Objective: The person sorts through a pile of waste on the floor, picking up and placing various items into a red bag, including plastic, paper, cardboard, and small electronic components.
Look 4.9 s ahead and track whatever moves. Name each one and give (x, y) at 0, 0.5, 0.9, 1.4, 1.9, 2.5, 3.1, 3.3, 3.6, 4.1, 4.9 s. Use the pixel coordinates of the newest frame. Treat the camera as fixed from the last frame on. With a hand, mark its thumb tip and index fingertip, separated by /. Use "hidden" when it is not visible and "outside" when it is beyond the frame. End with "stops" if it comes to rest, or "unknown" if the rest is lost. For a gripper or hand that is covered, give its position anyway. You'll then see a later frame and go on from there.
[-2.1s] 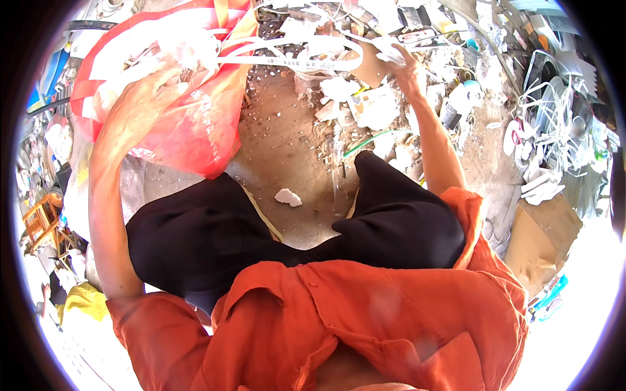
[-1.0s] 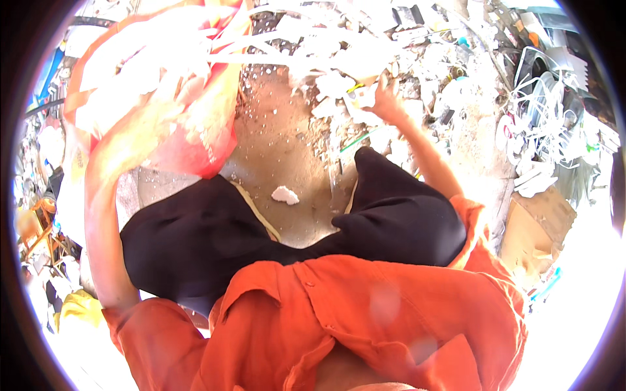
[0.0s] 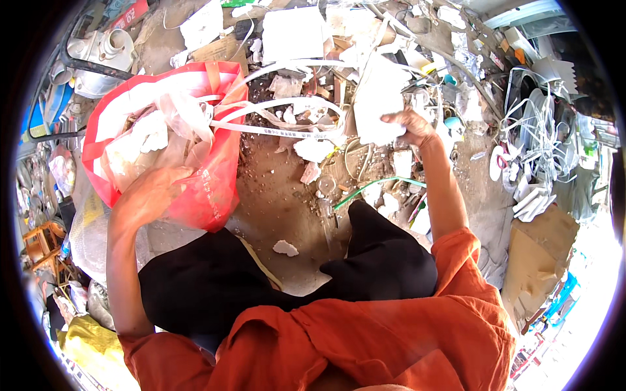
red tote bag: (164, 142) (169, 138) (174, 135) (168, 145) (168, 146) (174, 151) (177, 151) (175, 156) (179, 139) (174, 143) (170, 144)
small printed card: (379, 103) (347, 26) (323, 33) (349, 69) (345, 132) (337, 215) stops
brown cardboard piece: hidden (358, 15) (346, 22) (391, 33) (347, 102) (367, 136) (361, 137) (355, 142) (349, 137) (309, 182) (378, 154)
blue and white packet: hidden hidden hidden hidden (323, 74) (303, 136) stops
right hand: (385, 119)/(378, 113) (349, 35)/(367, 32) (325, 35)/(327, 37) (395, 55)/(389, 51) (354, 126)/(359, 104) (415, 144)/(411, 143) (382, 147)/(393, 133) (386, 155)/(390, 138) (356, 133)/(369, 120) (329, 186)/(319, 170) (379, 163)/(379, 152)

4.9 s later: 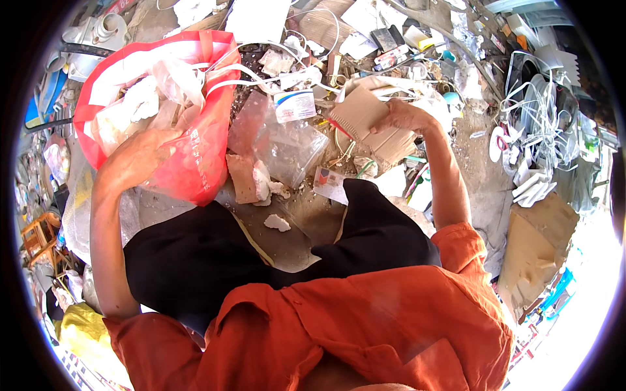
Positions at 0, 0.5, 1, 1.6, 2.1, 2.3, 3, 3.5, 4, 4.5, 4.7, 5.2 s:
red tote bag: (158, 112) (157, 115) (157, 110) (164, 113) (163, 105) (159, 108) (174, 98) (173, 117) (169, 113) (173, 105) (175, 108) (163, 125)
brown cardboard piece: (374, 123) (343, 25) (348, 25) (437, 23) (363, 31) (359, 33) (461, 77) (478, 235) (470, 282) hidden hidden hidden
corrugated cardboard scrap: (323, 22) (323, 22) (323, 22) (402, 7) (338, 21) (337, 20) (445, 42) (482, 209) (465, 271) hidden hidden hidden
left hand: (168, 152)/(176, 136) (168, 154)/(177, 139) (170, 152)/(179, 139) (171, 149)/(179, 135) (169, 152)/(177, 140) (170, 154)/(178, 142) (174, 140)/(180, 125) (181, 129)/(187, 114) (177, 134)/(186, 103) (185, 139)/(188, 110) (212, 132)/(215, 98) (265, 162)/(236, 126)
right hand: (375, 133)/(375, 123) (346, 23)/(351, 24) (349, 23)/(365, 18) (442, 22)/(443, 20) (362, 29)/(372, 31) (358, 35)/(371, 43) (463, 78)/(462, 71) (480, 237)/(479, 236) (463, 286)/(460, 291) (454, 170)/(468, 170) (442, 119)/(455, 117) (349, 191)/(360, 149)

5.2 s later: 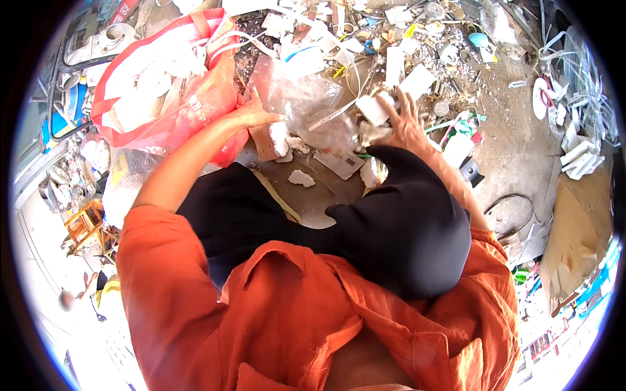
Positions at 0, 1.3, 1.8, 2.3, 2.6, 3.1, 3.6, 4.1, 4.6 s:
red tote bag: (168, 86) (168, 86) (168, 86) (168, 86) (168, 86) (168, 86) (165, 124) (175, 118) (174, 112)
clear plastic bag: (298, 100) (306, 69) (337, 38) (179, 41) (146, 139) (176, 105) hidden hidden hidden
white plastic strapping: (249, 37) (249, 37) (249, 37) hidden hidden hidden (181, 89) (163, 101) (160, 112)
thin dark cable: hidden hidden hidden hidden hidden hidden (238, 77) (186, 10) hidden
left hand: (283, 119)/(253, 89) (294, 66)/(292, 73) (297, 26)/(314, 24) (121, 52)/(149, 27) (115, 115)/(124, 108) (155, 121)/(150, 108) (156, 116)/(160, 107) (169, 112)/(166, 118) (145, 124)/(144, 121)
right hand: (372, 142)/(380, 96) (299, 39)/(300, 33) (328, 18)/(328, 1) (144, 28)/(138, 29) (128, 116)/(117, 102) (185, 110)/(184, 89) (195, 58)/(207, 56) (190, 21)/(213, 17) unknown

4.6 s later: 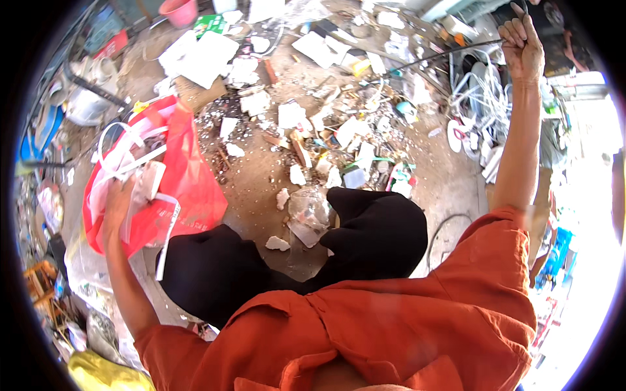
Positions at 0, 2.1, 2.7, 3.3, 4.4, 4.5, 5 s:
green plastic strap: hidden (327, 176) (324, 127) (291, 131) (296, 128) (294, 127) (316, 93)
crumpled clear plastic wrapper: (310, 207) (310, 207) (310, 165) (289, 157) (292, 154) (289, 154) (284, 146)
pink and white wrapper: hidden (357, 160) (317, 157) (288, 133) (290, 127) (286, 123) (286, 115)
green foil wrapper: (402, 181) (368, 171) (329, 168) (329, 187) stops
thin metal rod: hidden hidden hidden hidden (354, 81) (355, 78) (430, 99)
left hand: (131, 179)/(125, 177) (272, 217)/(258, 198) (302, 168)/(300, 174) (282, 159)/(267, 166) (283, 157)/(279, 160) stops
right hand: (530, 22)/(519, 9) (369, 182)/(368, 157) (330, 170)/(335, 141) (355, 124)/(356, 122) (351, 103)/(355, 107) (349, 100)/(352, 104) (418, 106)/(414, 104)

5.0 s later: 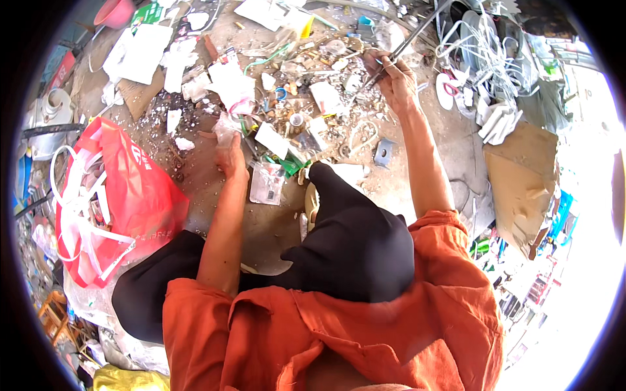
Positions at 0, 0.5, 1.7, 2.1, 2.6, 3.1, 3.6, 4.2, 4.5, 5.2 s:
red tote bag: (117, 200) (117, 200) (117, 200) (117, 200) (117, 200) (117, 200) (117, 200) (120, 218) (128, 214) (129, 211)
green plastic strap: (269, 57) (261, 61) (255, 97) (248, 93) (235, 83) (67, 230) (80, 189) (92, 182) (91, 202) hidden
crumpled clear plastic wrapper: (230, 129) (224, 127) (236, 111) (223, 110) (174, 61) (60, 260) (89, 227) (94, 237) (94, 232) hidden
thin metal rod: (403, 47) (482, 135) hidden hidden hidden hidden hidden hidden hidden hidden
left hand: (237, 133)/(233, 142) (230, 131)/(227, 133) (251, 111)/(231, 125) (234, 102)/(238, 104) (203, 47)/(192, 57) (47, 226)/(50, 212) (106, 217)/(81, 205) (112, 221)/(91, 202) (155, 223)/(153, 202) (90, 240)/(95, 229)
right hand: (387, 58)/(381, 55) (465, 128)/(458, 125) (313, 48)/(326, 31) (240, 106)/(242, 82) (193, 83)/(200, 33) (56, 227)/(28, 178) (112, 201)/(101, 187) (119, 204)/(114, 209) (125, 214)/(115, 224) (290, 77)/(284, 54)

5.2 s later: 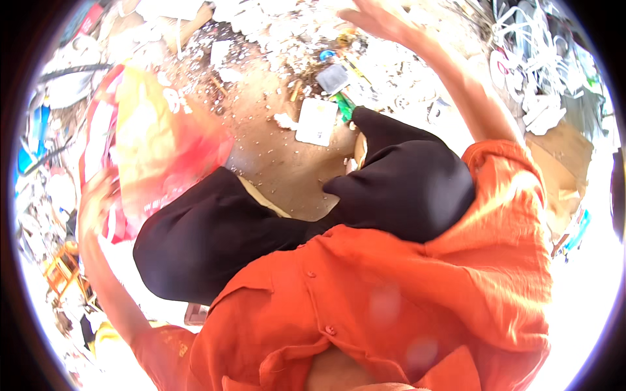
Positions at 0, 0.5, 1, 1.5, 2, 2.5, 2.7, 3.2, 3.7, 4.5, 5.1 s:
small printed card: (317, 121) (317, 121) (347, 86) (348, 87) (329, 69) (296, 43) (187, 23) hidden hidden hidden hidden
bunch of white paper and plastic scraps: hidden (380, 126) (353, 67) (373, 63) (336, 68) (318, 39) (228, 17) (118, 168) hidden hidden hidden
white crumpled scraps: hidden hidden hidden hidden hidden hidden hidden hidden (239, 111) (225, 53) (235, 40)
left hand: (109, 180)/(116, 169) (280, 137)/(257, 97) (332, 91)/(299, 68) (350, 100)/(303, 73) (344, 82)/(319, 55) (317, 50)/(299, 24) (207, 24)/(206, 8) (117, 205)/(105, 190) (144, 156)/(152, 141) (234, 63)/(214, 44) (219, 12)/(223, 31)
right hand: (353, 17)/outside (407, 172)/(435, 145) (367, 74)/(380, 49) (407, 21)/(417, 12) (333, 72)/(330, 57) (303, 18)/(296, 9) outside (104, 158)/(92, 171) (351, 13)/outside (339, 41)/(341, 11) outside

